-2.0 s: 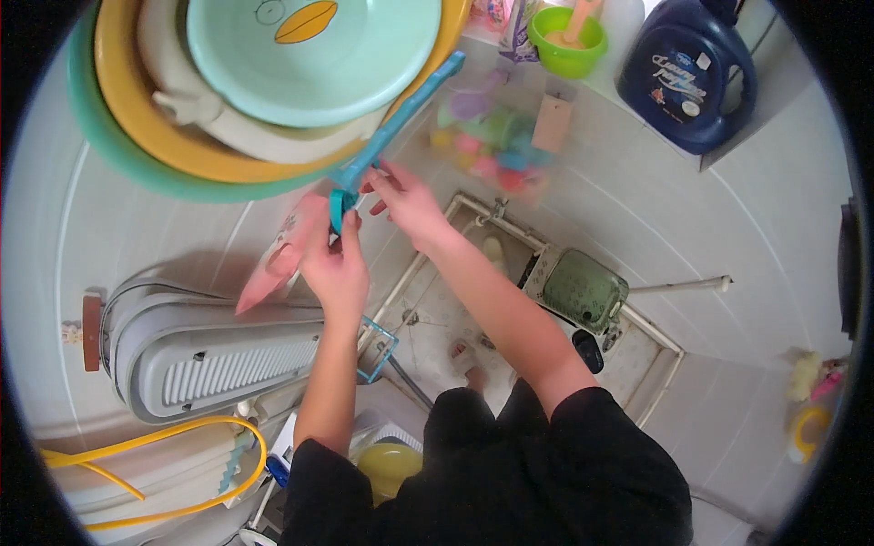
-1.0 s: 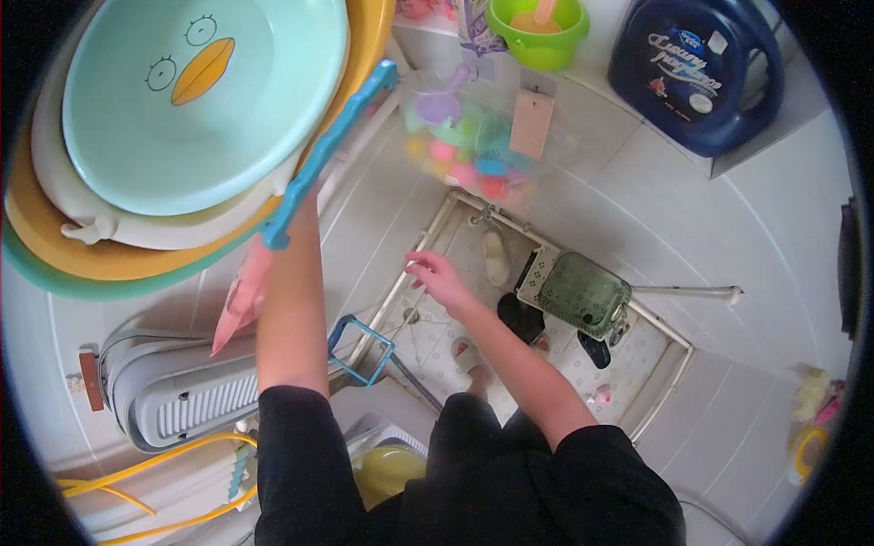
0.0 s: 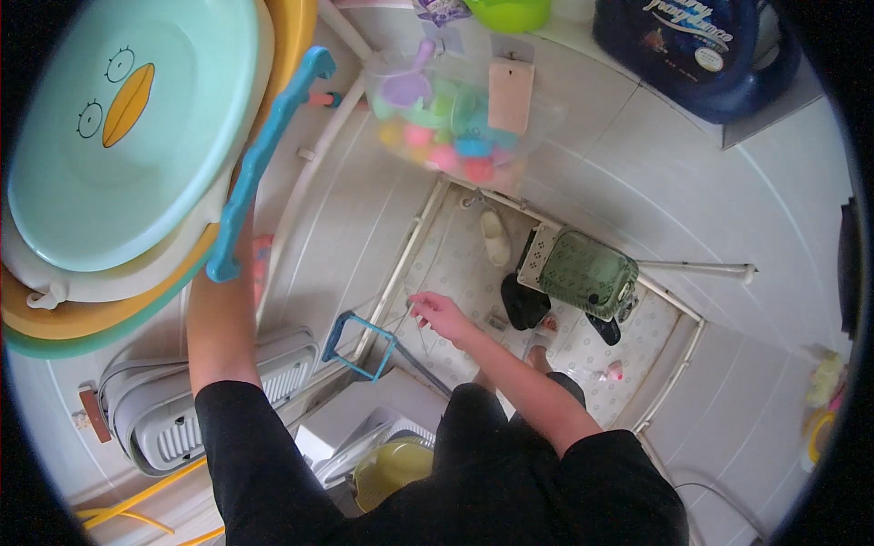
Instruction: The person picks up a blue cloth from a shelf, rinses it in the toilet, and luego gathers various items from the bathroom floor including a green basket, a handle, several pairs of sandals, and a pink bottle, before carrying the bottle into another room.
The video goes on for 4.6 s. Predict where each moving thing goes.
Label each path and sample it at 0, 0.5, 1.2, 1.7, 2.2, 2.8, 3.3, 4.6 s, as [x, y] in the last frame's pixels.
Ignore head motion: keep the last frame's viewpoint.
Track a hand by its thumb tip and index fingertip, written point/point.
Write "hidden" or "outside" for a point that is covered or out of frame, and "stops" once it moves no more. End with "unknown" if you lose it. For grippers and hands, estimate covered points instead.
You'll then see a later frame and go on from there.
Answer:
pink and teal water squirter: [322, 98] [317, 113] [309, 139] [283, 256] [318, 284] [416, 277] [411, 230] [407, 227]
left hand: [298, 90]/[298, 90] [238, 186]/[237, 178] [204, 247]/[197, 241] [255, 367]/[263, 358] [293, 419]/[302, 410] [390, 354]/[388, 350] [385, 274]/[391, 273] [409, 275]/[410, 273]
right hand: [420, 305]/[409, 300] [426, 307]/[417, 301] [363, 217]/[370, 184] [343, 151]/[352, 135] [349, 162]/[354, 139] [428, 249]/[437, 228] [473, 286]/[473, 279] [490, 318]/[491, 311]

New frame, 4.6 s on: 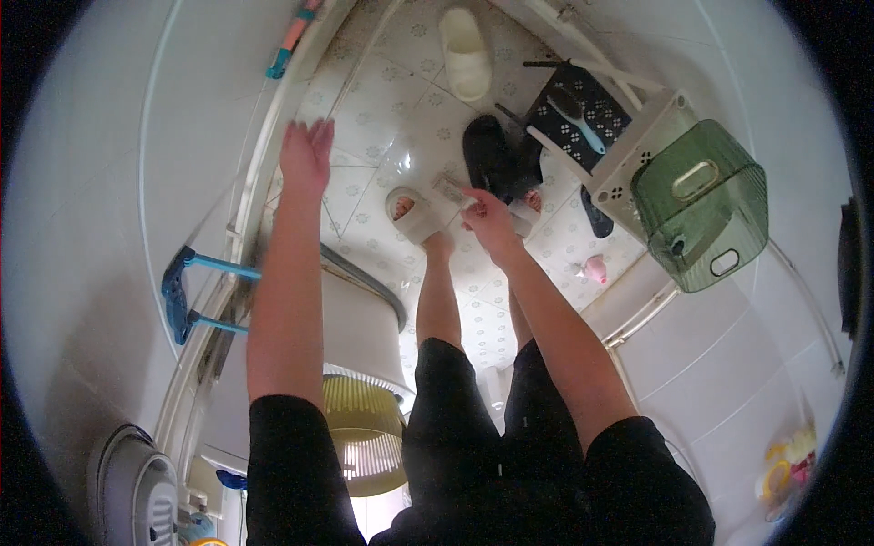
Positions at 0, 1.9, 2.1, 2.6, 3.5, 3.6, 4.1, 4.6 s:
glossy black slipper: [486, 153] [378, 200] [371, 184] [367, 215] [357, 209] stops
glossy black slipper: [523, 164] [523, 164] [492, 155] [386, 191] [385, 184] stops
cream slipper: [466, 53] [466, 53] [466, 53] [466, 53] [467, 98] [465, 103] [444, 227] [486, 271]
left hand: [299, 126]/[302, 120] [381, 224]/[384, 219] [373, 205]/[378, 195] [408, 236]/[376, 235] [421, 230]/[423, 219] [428, 233]/[431, 223] [445, 245]/[454, 236] [474, 274]/[478, 266]
right hand: [463, 211]/[463, 194] [455, 197]/[455, 198] [507, 153]/[504, 147] [413, 238]/[400, 240] [469, 68]/[479, 35] [469, 86]/[474, 56] [461, 221]/[462, 218] [501, 279]/[495, 273]

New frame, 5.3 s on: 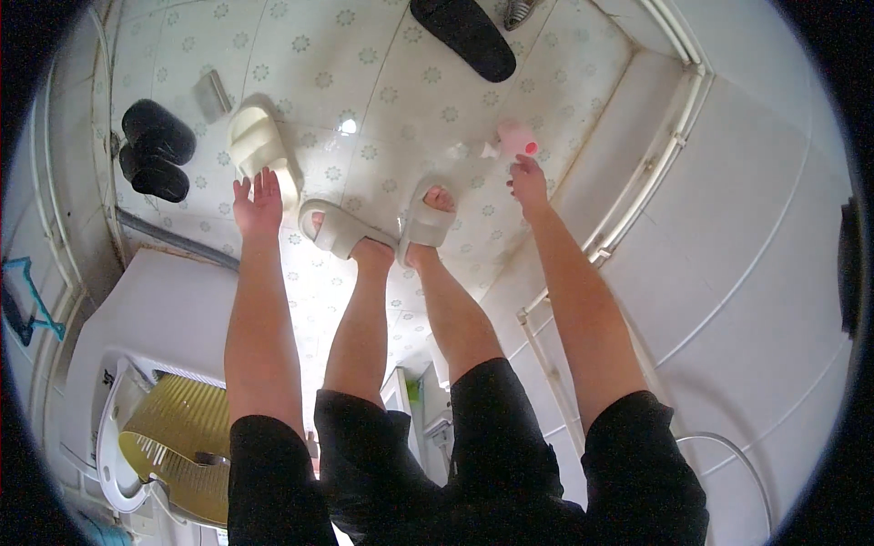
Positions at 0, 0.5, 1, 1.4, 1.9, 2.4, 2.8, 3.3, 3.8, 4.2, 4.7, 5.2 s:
cream slipper: [261, 147] [230, 219] stops
black slide sandal: [464, 34] [452, 16] [310, 98] [293, 116] [290, 109] [250, 177] [253, 215] [288, 144] [263, 103] [269, 125] stops
black slide sandal: outside outside outside outside outside [359, 59] [240, 129] [230, 162] [235, 154] [259, 169] stops
left hand: [242, 182]/[247, 177] [269, 165]/[275, 158] [258, 169]/[265, 162] [265, 184]/[284, 175] [286, 133]/[298, 126] [251, 192]/[253, 195] [261, 240]/[259, 238] [289, 172]/[295, 172] [236, 152]/[210, 144] [272, 181]/[245, 166] [271, 238]/[258, 234] [265, 436]/[266, 405]
right hand: [510, 166]/[513, 158] [470, 25]/[469, 16] [324, 110]/[327, 91] [388, 71]/[394, 61] outside [357, 60]/[359, 63] [239, 141]/[240, 146] [313, 112]/[326, 95] [270, 124]/[286, 107] [277, 141]/[284, 138] [307, 159]/[311, 148] [318, 356]/[315, 340]

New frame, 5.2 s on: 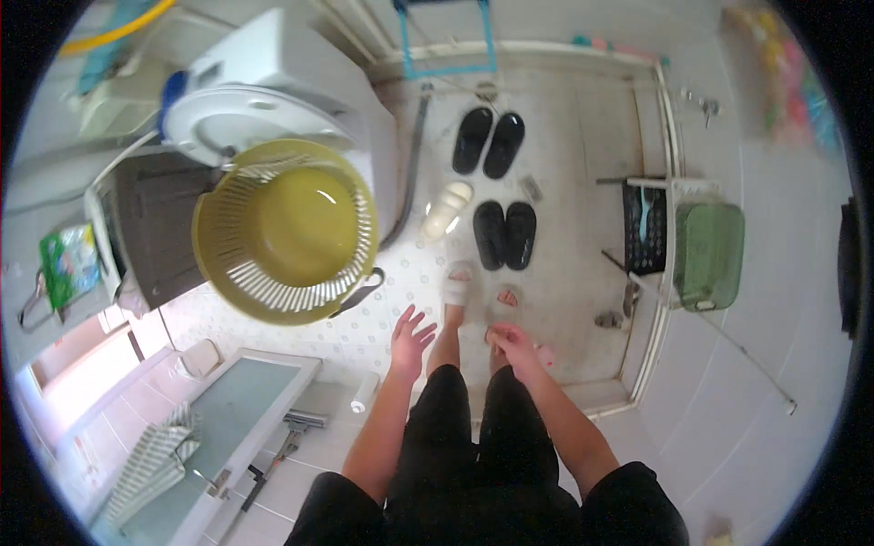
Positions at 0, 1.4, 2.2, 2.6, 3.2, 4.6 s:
left hand: [415, 320]/[413, 307] [185, 417]/[184, 405] [146, 386]/[149, 383] [130, 377]/[133, 374] [133, 384]/[135, 381] [119, 380]/[121, 378]
right hand: [496, 335]/[495, 329] [205, 325]/[210, 327] [135, 329]/[138, 327] [124, 294]/[126, 293] [113, 326]/[114, 325] [109, 348]/[110, 348]

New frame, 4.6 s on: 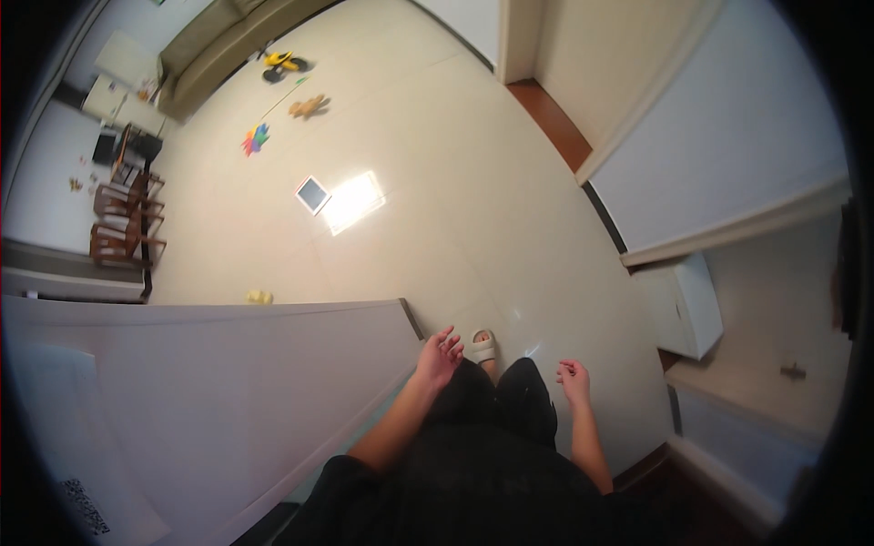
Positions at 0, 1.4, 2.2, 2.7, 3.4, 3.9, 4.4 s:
small yellow clog: [265, 298] [265, 298] [265, 298] [265, 298] [263, 302] [231, 288] [172, 254]
small yellow clog: [254, 296] [254, 296] [254, 296] [254, 296] [258, 292] [227, 271] [180, 240]
left hand: [445, 333]/[452, 326] [306, 225]/[307, 221] [264, 291]/[273, 291] [232, 303]/[238, 301] [260, 308]/[267, 305] [229, 295]/[233, 290] [170, 261]/[178, 254]
right hand: [562, 365]/[561, 362] [395, 132]/[398, 135] [296, 143]/[301, 144] [241, 220]/[245, 218] [259, 290]/[263, 291] [225, 265]/[232, 269] [178, 242]/[185, 243]

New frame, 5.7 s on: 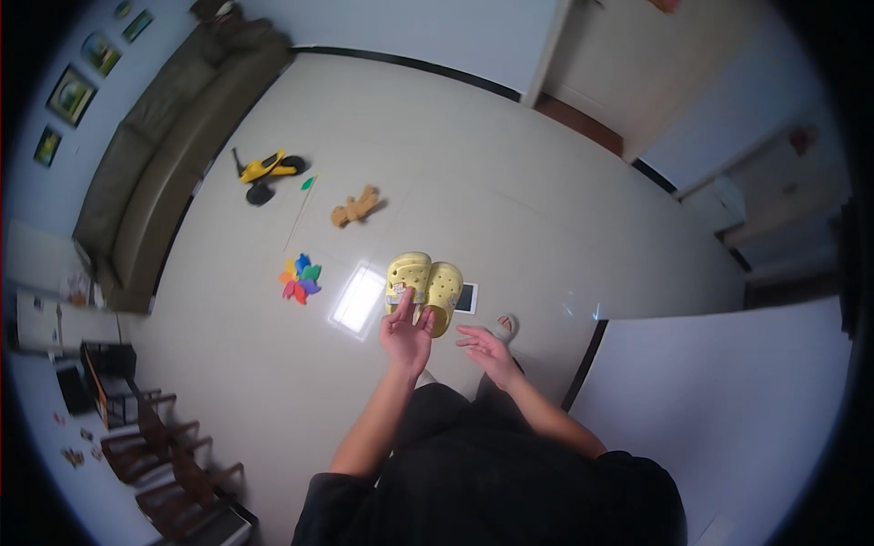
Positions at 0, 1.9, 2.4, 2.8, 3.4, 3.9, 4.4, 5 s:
small yellow clog: [407, 283] [749, 259] [763, 290] [772, 319] [762, 394] [737, 448] [720, 485] [691, 526]
small yellow clog: [441, 296] [744, 258] [760, 281] [770, 308] [761, 380] [740, 436] [720, 479] [688, 525]
left hand: [398, 312]/[411, 288] [743, 253]/[748, 259] [759, 281]/[763, 289] [770, 309]/[771, 319] [763, 382]/[760, 395] [741, 436]/[735, 448] [723, 476]/[719, 483] [693, 521]/[692, 523]
right hand: [469, 352]/[461, 329] [741, 273]/[740, 278] [756, 297]/[754, 303] [764, 318]/[763, 329] [756, 378]/[751, 392] [736, 436]/[731, 449] [711, 481]/[704, 487] [677, 532]/[674, 535]

